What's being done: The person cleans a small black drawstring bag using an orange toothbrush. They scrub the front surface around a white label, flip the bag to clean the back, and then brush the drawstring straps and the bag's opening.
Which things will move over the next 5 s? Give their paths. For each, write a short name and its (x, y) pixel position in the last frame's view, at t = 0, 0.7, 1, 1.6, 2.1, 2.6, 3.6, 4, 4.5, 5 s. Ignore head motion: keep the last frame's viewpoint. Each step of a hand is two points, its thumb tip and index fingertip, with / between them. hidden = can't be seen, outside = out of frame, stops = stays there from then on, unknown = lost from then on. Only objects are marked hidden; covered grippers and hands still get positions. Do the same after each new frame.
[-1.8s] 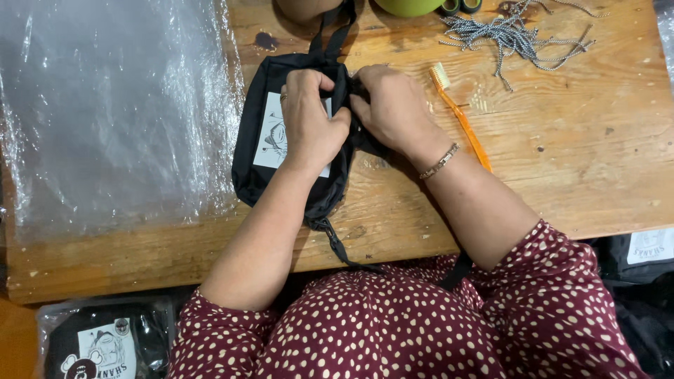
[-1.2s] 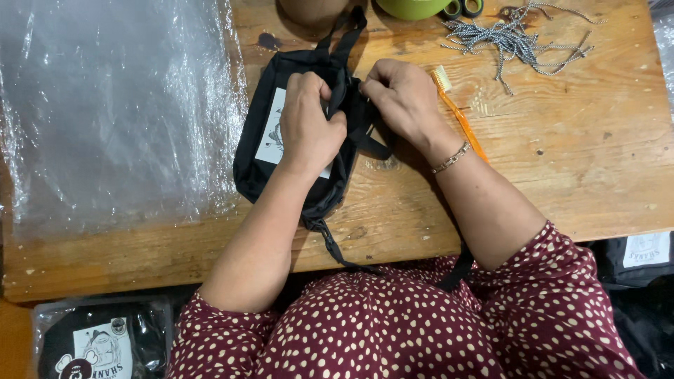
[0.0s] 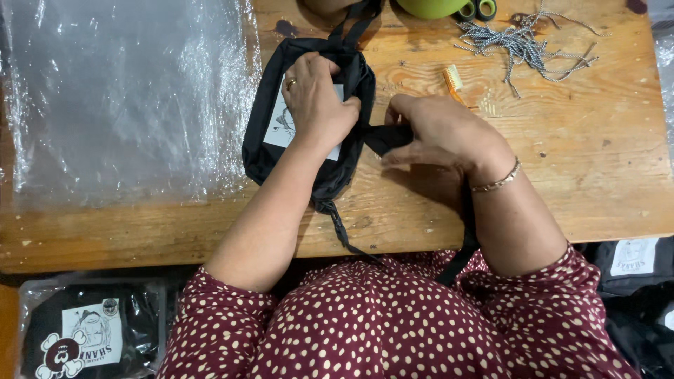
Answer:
small black bag with white label: (305, 122) (302, 119) (303, 118) (303, 116) (299, 120) (294, 120) (296, 120) (298, 120) (299, 117) (293, 114)
left hand: (349, 102)/(334, 74) (344, 107)/(331, 69) (351, 98)/(356, 80) (361, 113)/(372, 117) (408, 128)/(376, 123) (373, 104)/(355, 117) (382, 124)/(362, 117) (369, 118)/(360, 118) (379, 111)/(371, 95) (342, 95)/(328, 91)
right hand: (385, 166)/(395, 127) (543, 88)/(555, 45) (452, 51)/(470, 29) (391, 84)/(399, 53) (388, 75)/(400, 50) (387, 198)/(412, 171) (387, 108)/(392, 97) (376, 94)/(387, 107) (380, 88)/(392, 90) (385, 79)/(392, 79)

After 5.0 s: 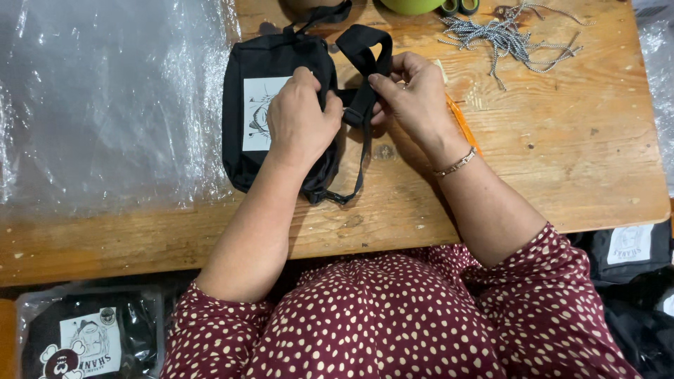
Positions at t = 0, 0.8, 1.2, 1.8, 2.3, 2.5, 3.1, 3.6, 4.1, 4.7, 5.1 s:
small black bag with white label: (280, 115) (299, 107) (302, 110) (305, 113) (305, 108) (304, 108) (305, 109) (306, 109) (304, 109) (308, 109) (311, 108)
left hand: (328, 94)/(315, 91) (342, 89)/(332, 95) (349, 96)/(340, 104) (361, 101)/(356, 108) (357, 99)/(349, 103) (354, 98)/(343, 102) (364, 90)/(342, 91) (360, 90)/(344, 100) (355, 88)/(342, 101) (355, 87)/(341, 106) (359, 86)/(353, 107)
right hand: (370, 77)/(378, 76) (348, 94)/(344, 85) (355, 102)/(350, 91) (353, 102)/(346, 99) (354, 125)/(342, 102) (371, 110)/(366, 104) (369, 127)/(371, 113) (355, 169)/(398, 136) (375, 147)/(380, 133) (359, 95)/(366, 108) (365, 98)/(360, 100)

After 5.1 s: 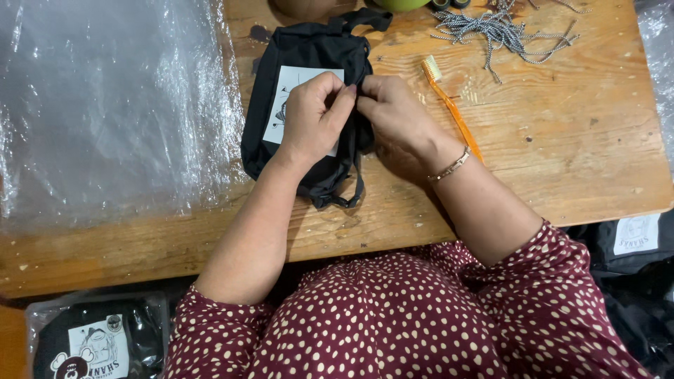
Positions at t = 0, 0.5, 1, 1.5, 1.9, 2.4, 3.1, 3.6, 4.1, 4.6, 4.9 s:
small black bag with white label: (303, 109) (301, 107) (305, 106) (306, 108) (307, 108) (307, 107) (306, 104) (312, 107) (312, 107) (336, 103) (337, 106)
left hand: (350, 86)/(344, 107) (357, 97)/(348, 109) (334, 74)/(331, 60) (352, 81)/(339, 51) (354, 80)/(343, 52) (353, 81)/(343, 55) (341, 72)/(337, 54) (350, 76)/(343, 53) (347, 80)/(347, 43) (349, 80)/(326, 44) (353, 81)/(330, 48)
right hand: (358, 97)/(353, 99) (367, 82)/(384, 91) (342, 88)/(348, 100) (353, 69)/(356, 73) (361, 72)/(367, 68) (365, 150)/(397, 97) (384, 102)/(365, 78) (343, 92)/(337, 78) (358, 86)/(346, 89) (364, 87)/(368, 81) (371, 72)/(389, 50)

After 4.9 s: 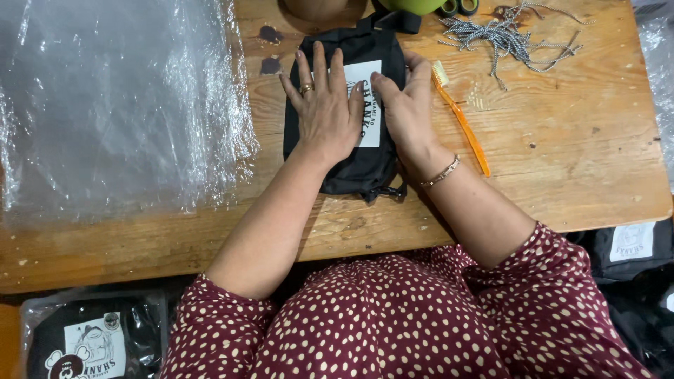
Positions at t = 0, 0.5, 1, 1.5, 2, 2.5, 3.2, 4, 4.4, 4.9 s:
left hand: (360, 84)/(338, 51) (362, 89)/(341, 50) (370, 88)/(358, 42) (375, 90)/(358, 43) (382, 96)/(365, 46) (375, 102)/(365, 51) (379, 97)/(363, 55) (382, 99)/(357, 55) (382, 99)/(369, 54) (383, 103)/(369, 61)
right hand: (379, 76)/(396, 55) (361, 84)/(356, 76) (366, 67)/(365, 79) (366, 57)/(341, 69) (400, 24)/(347, 33) (373, 87)/(391, 102) (423, 141)/(418, 141) (396, 116)/(407, 114) (387, 113)/(378, 114) (380, 84)/(405, 101)

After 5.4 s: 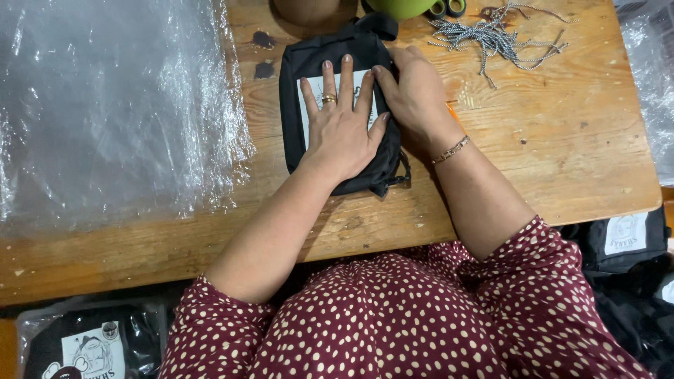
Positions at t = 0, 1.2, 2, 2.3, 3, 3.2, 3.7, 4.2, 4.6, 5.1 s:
small black bag with white label: (340, 113) (344, 118) (357, 115) (361, 128) (362, 141) (362, 138) (365, 133) (367, 133) (363, 136) (369, 136)
orange toothbrush: (453, 113) (453, 113) (453, 113) (467, 109) (469, 63) (426, 73) (392, 106) (404, 95) (383, 114) (408, 97)
left hand: (386, 113)/(369, 72) (390, 118)/(368, 76) (355, 98)/(325, 88) (351, 92)/(328, 76) (326, 91)/(309, 106) (325, 87)/(309, 104) (320, 86)/(309, 104) (314, 80)/(309, 105) (319, 78)/(308, 111) (333, 95)/(317, 112)
right hand: (378, 68)/(380, 59) (377, 67)/(392, 68) (434, 54)/(473, 48) (453, 88)/(475, 93) (476, 76)/(476, 84) (436, 64)/(447, 93) (395, 107)/(415, 111) (404, 95)/(425, 97) (389, 116)/(401, 117) (409, 99)/(426, 105)

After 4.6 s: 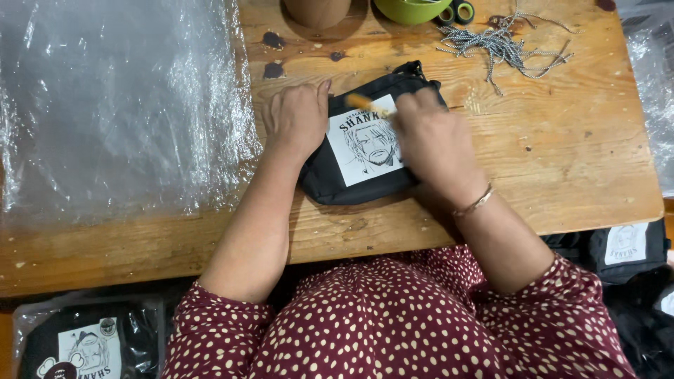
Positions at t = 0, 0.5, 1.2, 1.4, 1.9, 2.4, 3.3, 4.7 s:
orange toothbrush: (391, 117) (415, 101) (412, 107) (380, 129) (448, 99) (444, 133) (453, 156) (453, 118)
left hand: (327, 80)/(314, 113) (341, 97)/(324, 113) (327, 98)/(320, 103) (326, 100)/(320, 105) (327, 99)/(320, 101) (417, 159)/(390, 95) (402, 159)/(390, 90) (402, 171)/(399, 104)
right hand: (395, 120)/(407, 121) (415, 103)/(432, 110) (411, 114)/(427, 118) (384, 131)/(397, 132) (449, 102)/(467, 108) (451, 137)/(454, 133) (455, 160)/(464, 168) (460, 131)/(463, 132)

